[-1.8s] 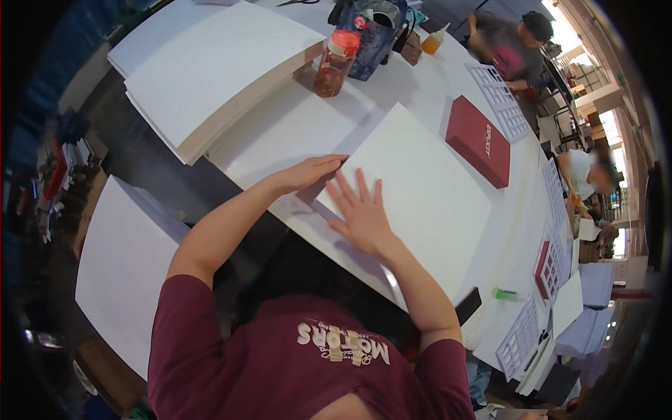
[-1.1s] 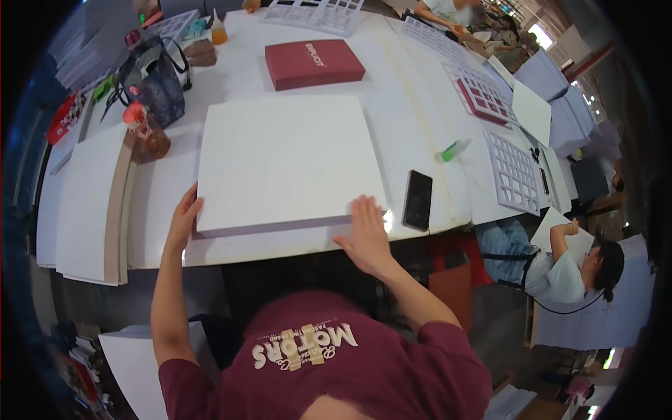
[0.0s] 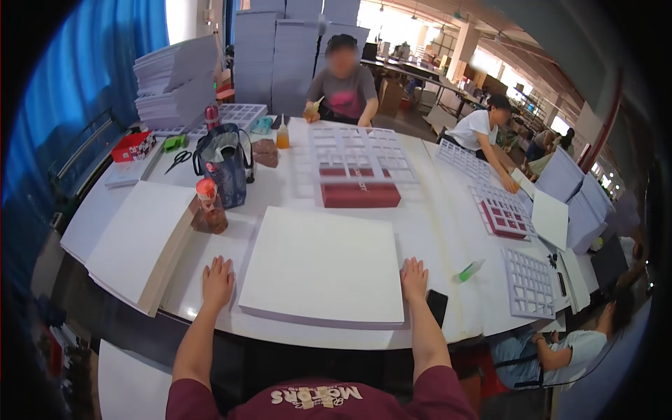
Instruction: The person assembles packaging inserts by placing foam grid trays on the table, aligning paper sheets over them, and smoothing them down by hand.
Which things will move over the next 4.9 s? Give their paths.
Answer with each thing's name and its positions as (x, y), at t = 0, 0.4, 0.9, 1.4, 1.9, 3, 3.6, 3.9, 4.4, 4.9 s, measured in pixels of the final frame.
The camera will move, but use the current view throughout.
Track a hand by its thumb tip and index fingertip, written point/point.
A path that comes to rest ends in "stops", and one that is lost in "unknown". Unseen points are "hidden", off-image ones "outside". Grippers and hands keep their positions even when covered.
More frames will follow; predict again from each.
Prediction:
lavender foam grid tray: (355, 153) (355, 153) (357, 181) (354, 169) (313, 243) (331, 264) (334, 264) (333, 265) (331, 264) (321, 264)
left hand: (231, 276)/(227, 262) (233, 274)/(228, 261) (232, 273)/(228, 260) (232, 272)/(227, 260) (231, 274)/(226, 261) (250, 310)/(238, 288) (248, 311)/(238, 297) (249, 312)/(241, 298) (251, 315)/(244, 304) (249, 314)/(241, 309)
right hand: (401, 272)/(408, 261) (405, 264)/(412, 252) (384, 209)/(374, 200) (373, 197)/(369, 188) (363, 300)/(350, 290) (396, 324)/(417, 304) (397, 328)/(406, 315) (395, 327)/(405, 316) (395, 327)/(402, 319) (393, 328)/(401, 325)

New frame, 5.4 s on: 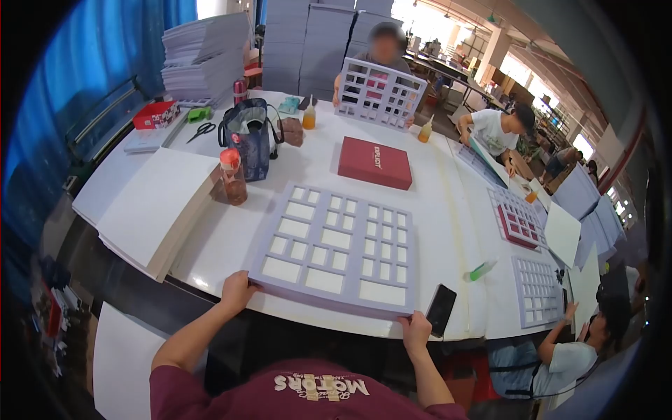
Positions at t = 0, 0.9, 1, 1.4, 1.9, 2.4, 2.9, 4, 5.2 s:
large white paper sheet: (152, 205) (157, 197) (155, 196) (156, 196) (155, 190) (155, 191) (143, 190) (131, 213) (346, 211)
left hand: (258, 289)/(253, 283) (154, 255)/(149, 255) (151, 252)/(147, 253) (157, 257)/(147, 244) (140, 240)/(139, 244) (152, 253)/(144, 241) (108, 225)/(109, 219) (125, 275)/(127, 270) (253, 235)/(257, 226)
right hand: (400, 318)/(409, 318) (415, 300)/(415, 298) (414, 298)/(414, 297) (409, 296)/(409, 293) (402, 300)/(402, 297) (397, 301)/(397, 298) (400, 301)/(400, 298) (391, 302)/(394, 299) (429, 290)/(428, 283)

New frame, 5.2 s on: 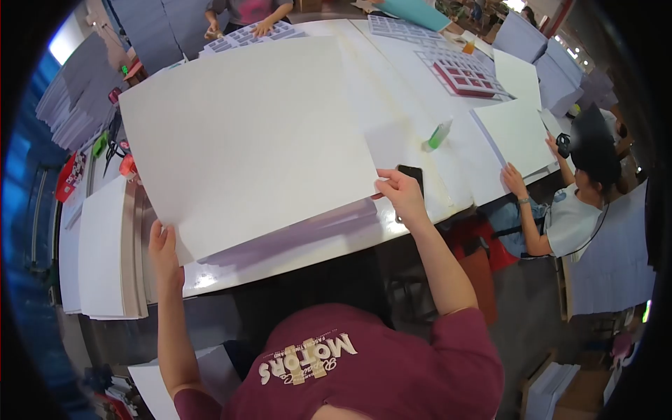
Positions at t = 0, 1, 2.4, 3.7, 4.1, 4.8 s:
large white paper sheet: (250, 142) (265, 167) (261, 164) (267, 178) (267, 178) (274, 181)
left hand: (169, 226)/(170, 214) (184, 225)/(188, 216) (187, 224)/(187, 214) (194, 230)/(191, 212) stops
right hand: (377, 182)/(375, 173) (373, 204)/(373, 194) (346, 239)/(339, 211) (346, 235)/(327, 218) (345, 236)/(326, 218) (343, 219)/(352, 191)

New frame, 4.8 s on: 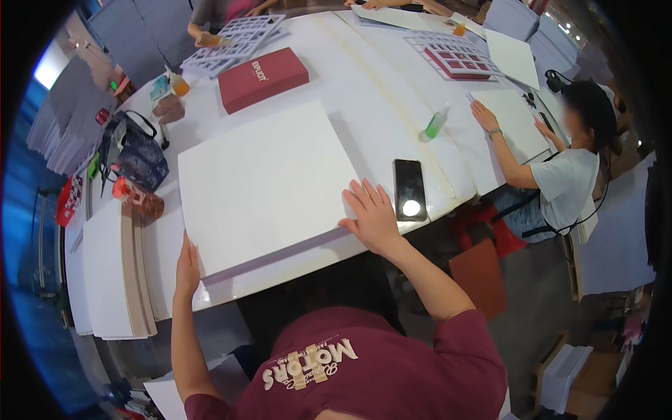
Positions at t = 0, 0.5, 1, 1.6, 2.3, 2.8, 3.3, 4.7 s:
right hand: (341, 223)/(347, 193) (300, 145)/(306, 123) (298, 132)/(306, 114) (240, 148)/(245, 120) (188, 207)/(182, 181) (218, 294)/(193, 269) (201, 172)/(203, 148) (205, 162)/(210, 136)

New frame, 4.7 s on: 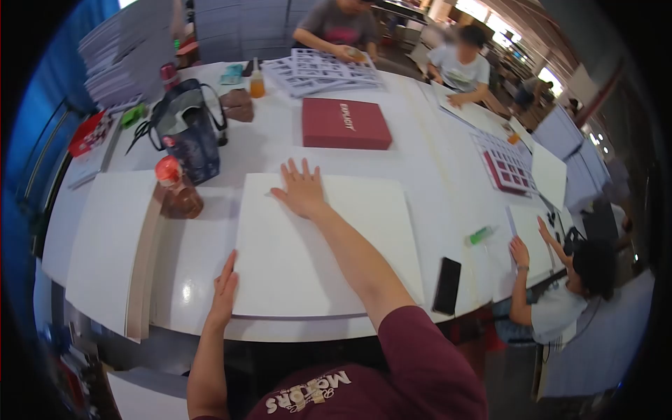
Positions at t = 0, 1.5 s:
left hand: (236, 274)/(235, 253) (235, 265)/(249, 261)
right hand: (276, 191)/(288, 165) (417, 298)/(421, 286)

